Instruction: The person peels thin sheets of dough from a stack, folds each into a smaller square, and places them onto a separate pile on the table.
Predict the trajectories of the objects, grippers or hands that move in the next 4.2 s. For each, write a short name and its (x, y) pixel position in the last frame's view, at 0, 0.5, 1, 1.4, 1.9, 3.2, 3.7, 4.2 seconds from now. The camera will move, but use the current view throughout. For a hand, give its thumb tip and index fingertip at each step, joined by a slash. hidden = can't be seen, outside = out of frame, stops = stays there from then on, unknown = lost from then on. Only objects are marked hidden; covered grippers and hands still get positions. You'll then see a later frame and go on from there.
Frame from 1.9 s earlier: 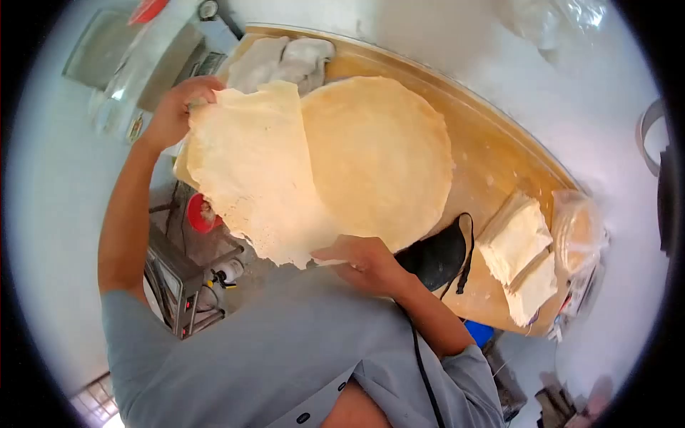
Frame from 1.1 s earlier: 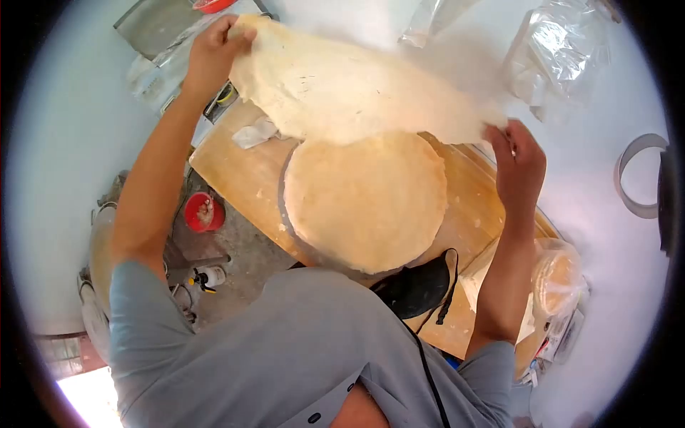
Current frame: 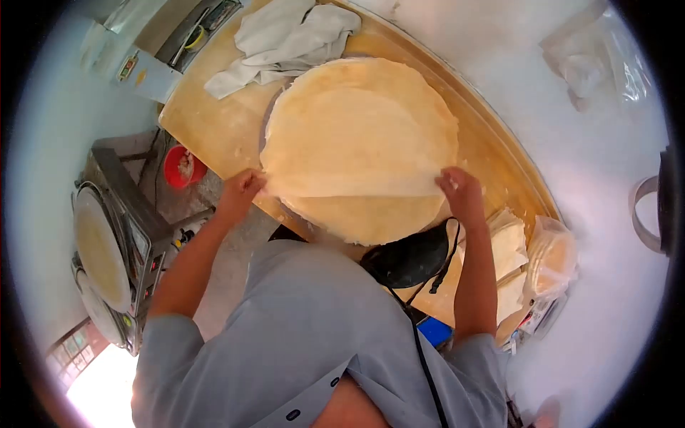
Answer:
thin pale dough sheet: (355, 155) (338, 139) (356, 143) (354, 140) (332, 135) (330, 140) (349, 139) (353, 128)
left hand: (261, 181)/(260, 183) (287, 140)/(281, 117) (349, 200)/(356, 182) (373, 200)/(379, 174) (369, 211)/(370, 199) (263, 176)/(264, 183) (365, 171)/(361, 163) (359, 174)/(367, 170)
right hand: (440, 180)/(443, 175) (391, 148)/(390, 129) (424, 173)/(432, 166) (429, 166)/(433, 171) (342, 167)/(346, 159) (344, 159)/(351, 133) (320, 204)/(325, 180) (360, 158)/(361, 155)

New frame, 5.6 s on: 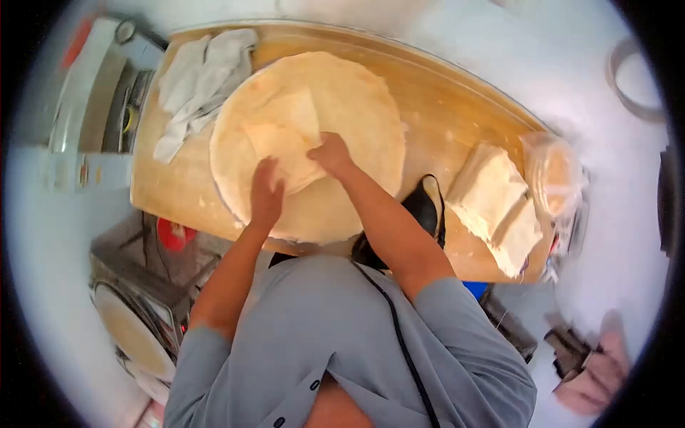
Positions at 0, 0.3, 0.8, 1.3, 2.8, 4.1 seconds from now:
thin pale dough sheet: (287, 141) (430, 170) (508, 196) (514, 205) (480, 212) (480, 212)
thin pale dough sheet: (353, 118) (353, 118) (353, 118) (353, 118) (305, 151) (295, 154)
left hand: (281, 182)/(275, 160) (265, 214)/(261, 196) (273, 222)/(273, 207) (269, 226)/(270, 211) (233, 257)/(232, 247) (225, 247)/(225, 240)
right hand: (312, 152)/(316, 145) (412, 173)/(411, 161) (501, 209)/(501, 204) (500, 214)/(515, 217) (396, 113)/(397, 111) (351, 130)/(357, 123)

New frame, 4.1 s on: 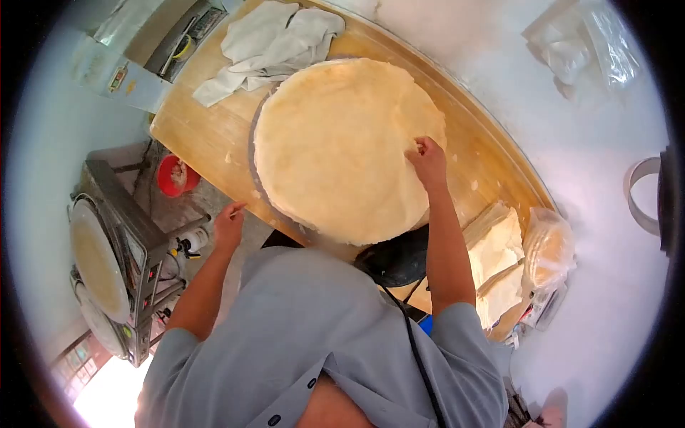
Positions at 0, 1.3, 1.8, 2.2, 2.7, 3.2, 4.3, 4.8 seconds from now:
thin pale dough sheet: (348, 150) (272, 153) (333, 78) (352, 133) (348, 169) (344, 169) (334, 149) (339, 139)
left hand: (240, 212)/(241, 204) (219, 131)/(224, 116) (200, 32)/(194, 15) (223, 139)/(225, 122) (269, 221)/(272, 214) (266, 228)/(266, 217) (261, 203)/(259, 201) (249, 185)/(252, 187)
right hand: (407, 150)/(413, 146) (346, 241)/(352, 235) (494, 77)/(485, 65) (483, 211)/(477, 190) (404, 242)/(400, 236) (403, 238)/(400, 234) (360, 157)/(373, 132) (269, 200)/(269, 178)

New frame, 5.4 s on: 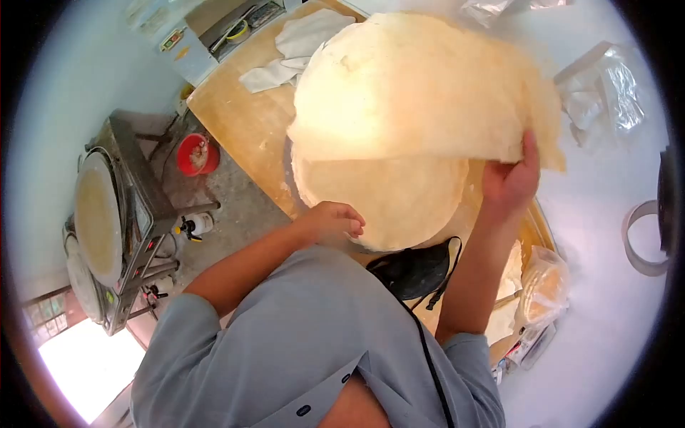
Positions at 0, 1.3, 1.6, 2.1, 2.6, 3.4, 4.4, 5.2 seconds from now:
thin pale dough sheet: (417, 96) (369, 159) (366, 158) (372, 157) (382, 162) (400, 165) (386, 155) (409, 179)
left hand: (358, 220)/(360, 223) (383, 229)/(396, 211) (370, 222)/(376, 203) (304, 164)/(298, 167) (306, 161)/(297, 163) (399, 204)/(398, 201) (378, 211)/(394, 205) (363, 220)/(378, 204)
right hand: (529, 130)/(523, 110) (385, 187)/(384, 184) (394, 171)/(414, 153) (369, 189)/(383, 168) (344, 207)/(358, 184) (343, 214)/(351, 200) (387, 149)/(395, 129) (415, 204)/(416, 195)

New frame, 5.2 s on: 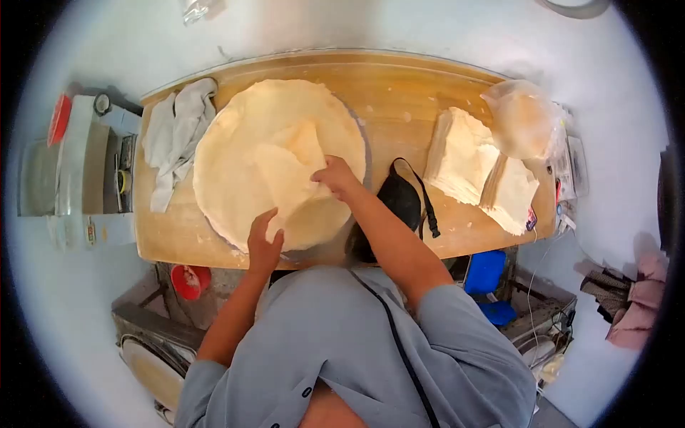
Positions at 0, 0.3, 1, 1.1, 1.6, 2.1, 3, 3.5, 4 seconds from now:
thin pale dough sheet: (291, 166) (417, 147) (467, 154) (466, 153) (468, 149) (462, 150) stops
thin pale dough sheet: (241, 166) (241, 166) (241, 166) (241, 166) (241, 166) (241, 166) (241, 166) (273, 168) (270, 168)
left hand: (280, 233)/(277, 212) (283, 249)/(282, 234) (291, 251)/(292, 240) (293, 250)/(294, 239) (286, 244)/(287, 234) (288, 250)/(286, 237) (270, 239)/(269, 231) (269, 240)/(268, 232) (264, 238)/(264, 231)
right hand: (314, 178)/(312, 169) (428, 160)/(428, 142) (477, 178)/(480, 175) (476, 177)/(480, 175) (476, 165)/(494, 151) (409, 155)/(413, 143) (360, 133)/(363, 130) (345, 143)/(356, 146) (317, 154)/(320, 153)

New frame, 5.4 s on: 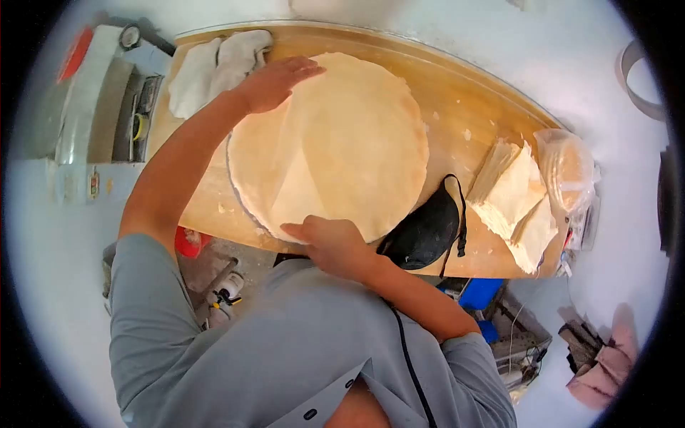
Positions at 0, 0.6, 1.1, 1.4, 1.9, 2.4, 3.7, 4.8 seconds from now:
thin pale dough sheet: (280, 160) (255, 261) (333, 196) (339, 121) (310, 147) (330, 183) (321, 154) (320, 153)
left hand: (289, 89)/(321, 71) (266, 224)/(288, 222) (298, 252)/(305, 235) (201, 152)/(203, 138) (210, 248)/(214, 228) (279, 269)/(282, 262) (331, 220)/(330, 203) (361, 195)/(364, 174)
right hand: (311, 244)/(288, 228) (319, 350)/(291, 353) (409, 294)/(375, 287) (470, 109)/(442, 84) (450, 188)/(439, 177) (418, 233)/(411, 232) (375, 187)/(373, 168) (416, 141)/(417, 143)

